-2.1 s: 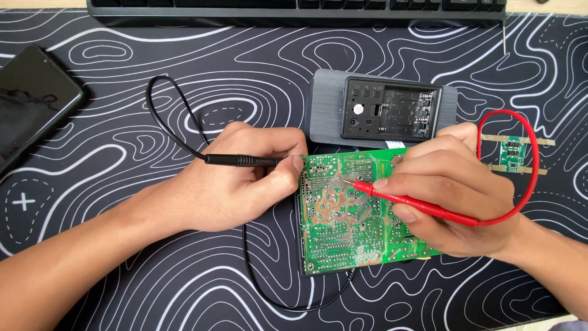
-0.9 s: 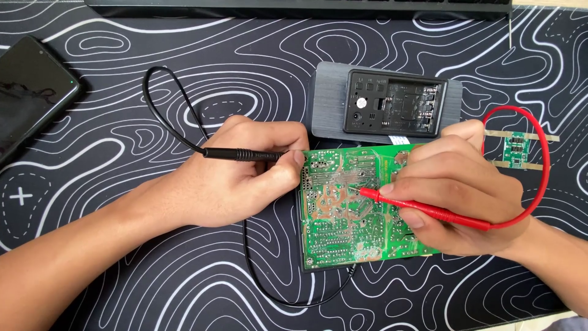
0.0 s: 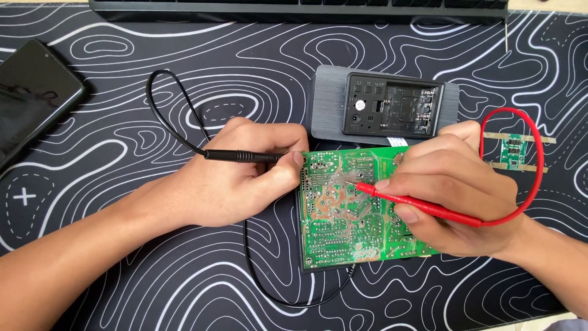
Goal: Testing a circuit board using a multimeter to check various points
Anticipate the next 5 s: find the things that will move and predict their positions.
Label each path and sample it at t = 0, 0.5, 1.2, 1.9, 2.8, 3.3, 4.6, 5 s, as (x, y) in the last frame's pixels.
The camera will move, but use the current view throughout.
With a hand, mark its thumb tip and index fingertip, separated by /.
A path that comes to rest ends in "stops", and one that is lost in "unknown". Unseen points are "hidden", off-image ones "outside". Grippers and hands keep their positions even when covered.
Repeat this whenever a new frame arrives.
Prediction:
red multimeter probe: (418, 204) (422, 210) (420, 205) (416, 199) (435, 203) (442, 193) (440, 192) (437, 191)
right hand: (405, 200)/(382, 191) (403, 206)/(383, 196) (404, 201)/(382, 191) (401, 198)/(383, 185) (417, 201)/(395, 193) (425, 192)/(400, 182) (423, 193)/(400, 180) (419, 190)/(396, 180)

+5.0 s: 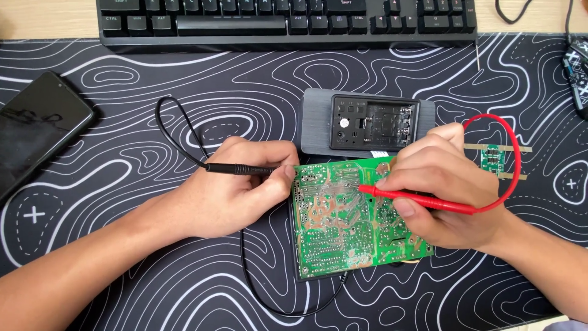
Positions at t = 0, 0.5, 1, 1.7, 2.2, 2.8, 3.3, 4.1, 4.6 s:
red multimeter probe: (416, 199) (415, 199) (415, 201) (417, 202) (419, 202) (419, 204) (419, 205) (403, 205) (397, 202)
right hand: (400, 198)/(380, 190) (401, 199)/(380, 191) (402, 202)/(380, 190) (403, 201)/(386, 191) (406, 201)/(383, 191) (404, 201)/(384, 193) (404, 203)/(383, 194) (388, 204)/(369, 193) (384, 201)/(363, 189)

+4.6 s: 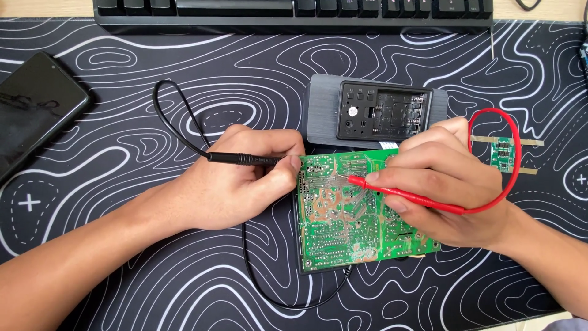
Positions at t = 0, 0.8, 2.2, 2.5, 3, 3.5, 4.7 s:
red multimeter probe: (406, 196) (412, 200) (409, 197) (409, 197) (412, 204) (409, 197) (418, 198)
right hand: (393, 195)/(371, 182) (397, 200)/(375, 186) (396, 196)/(375, 183) (397, 198)/(373, 184) (399, 202)/(373, 190) (396, 197)/(373, 184) (404, 197)/(381, 187)

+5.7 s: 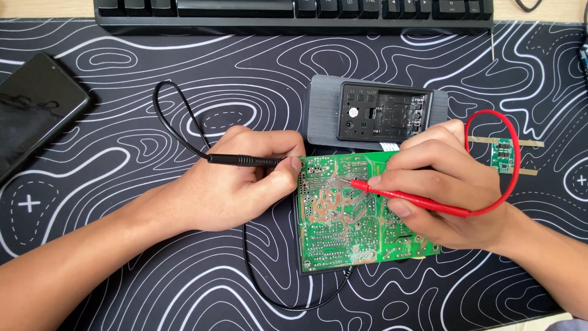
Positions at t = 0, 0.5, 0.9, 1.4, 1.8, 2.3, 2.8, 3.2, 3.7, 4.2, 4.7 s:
red multimeter probe: (409, 198) (411, 200) (412, 200) (412, 201) (409, 200) (437, 207) (466, 199) (476, 186) (474, 180) (463, 184) (463, 182)
right hand: (397, 200)/(374, 185) (397, 200)/(375, 188) (398, 200)/(377, 188) (399, 200)/(376, 189) (395, 199)/(373, 188) (420, 203)/(399, 197) (443, 188)/(430, 194) (447, 174)/(436, 186) (449, 168)/(433, 174) (441, 177)/(423, 178) (442, 173)/(425, 176)

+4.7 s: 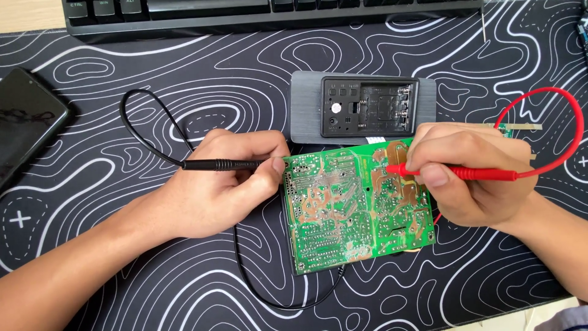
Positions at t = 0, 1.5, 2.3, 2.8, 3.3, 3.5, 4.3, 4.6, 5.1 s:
red multimeter probe: (451, 173) (455, 166) (454, 165) (454, 169) (453, 167) stops
right hand: (429, 166)/(413, 169) (433, 157)/(420, 163) (431, 158)/(415, 161) (429, 163)/(419, 172) (429, 162)/(412, 166) (427, 157)/(414, 159) (430, 156)/(414, 159) (430, 152)/(415, 157) (428, 159)/(412, 163)

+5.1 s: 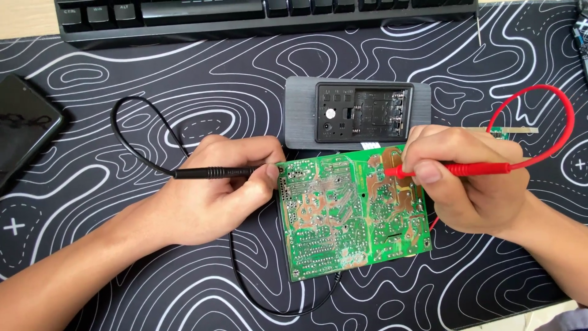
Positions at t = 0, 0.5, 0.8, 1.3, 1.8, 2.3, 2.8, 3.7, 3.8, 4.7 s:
red multimeter probe: (447, 170) (445, 170) (441, 169) (431, 174) (423, 178) (422, 181) (422, 184) (408, 223) (408, 222) (404, 227)
right hand: (423, 164)/(407, 168) (423, 166)/(409, 171) (418, 165)/(405, 166) (410, 174)/(394, 169) (401, 180)/(382, 172) (399, 183)/(381, 174) (397, 186)/(379, 173) (389, 222)/(368, 204) (391, 220)/(369, 204) (386, 225)/(364, 212)

